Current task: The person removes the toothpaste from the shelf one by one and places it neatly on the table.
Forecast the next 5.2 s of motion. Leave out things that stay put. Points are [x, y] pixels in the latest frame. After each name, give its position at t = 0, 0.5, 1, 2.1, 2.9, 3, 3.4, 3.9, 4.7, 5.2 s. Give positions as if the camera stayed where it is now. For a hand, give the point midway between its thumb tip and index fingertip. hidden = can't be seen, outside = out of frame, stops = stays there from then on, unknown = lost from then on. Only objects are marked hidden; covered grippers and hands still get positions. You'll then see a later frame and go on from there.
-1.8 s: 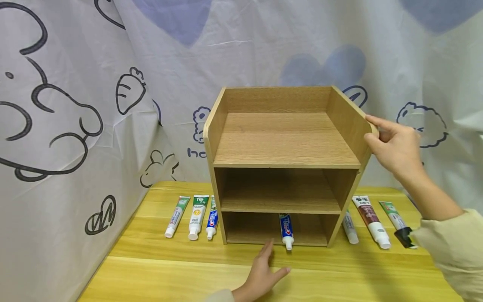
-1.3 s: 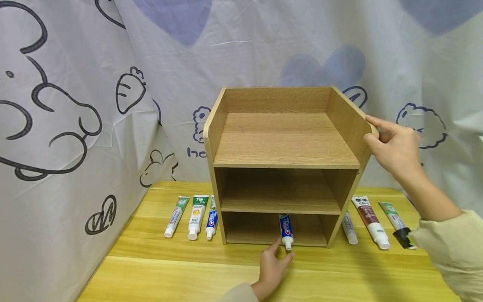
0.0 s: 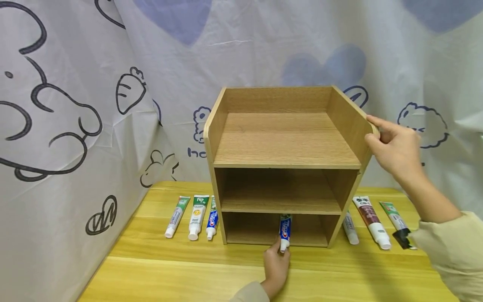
blue and green Crest toothpaste tube: [285, 229] [286, 230] [283, 233] [281, 233] [274, 234] [275, 229] [268, 231] [260, 238] [247, 239] [233, 237]
left hand: [279, 238] [277, 239] [273, 242] [270, 240] [259, 238] [260, 234] [252, 233] [242, 236] [227, 232] [215, 229]
right hand: [362, 127] [362, 124] [362, 126] [363, 126] [360, 122] [358, 116] [357, 116] [357, 116] [355, 112] [354, 112]

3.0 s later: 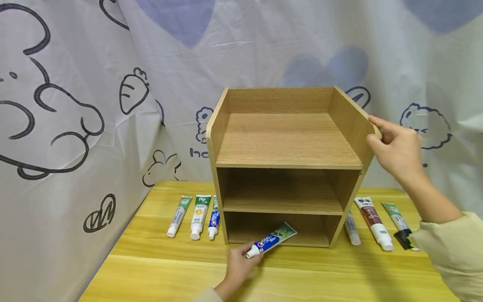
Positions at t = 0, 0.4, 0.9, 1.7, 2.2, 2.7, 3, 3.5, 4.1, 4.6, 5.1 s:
blue and green Crest toothpaste tube: [272, 240] [264, 242] [256, 249] [241, 248] [227, 245] [210, 243] [200, 243] [187, 237] [172, 228] [161, 223] [154, 221]
left hand: [256, 243] [248, 242] [237, 245] [222, 239] [209, 235] [194, 232] [185, 232] [170, 230] [157, 225] [150, 222] [144, 221]

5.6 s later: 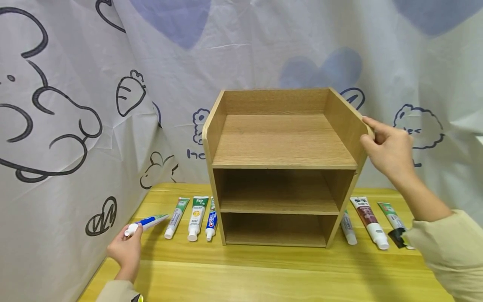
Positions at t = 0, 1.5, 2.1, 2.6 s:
blue and green Crest toothpaste tube: [147, 223] [155, 219] [157, 218] [159, 217]
left hand: [141, 221] [150, 227] [152, 230] [153, 211]

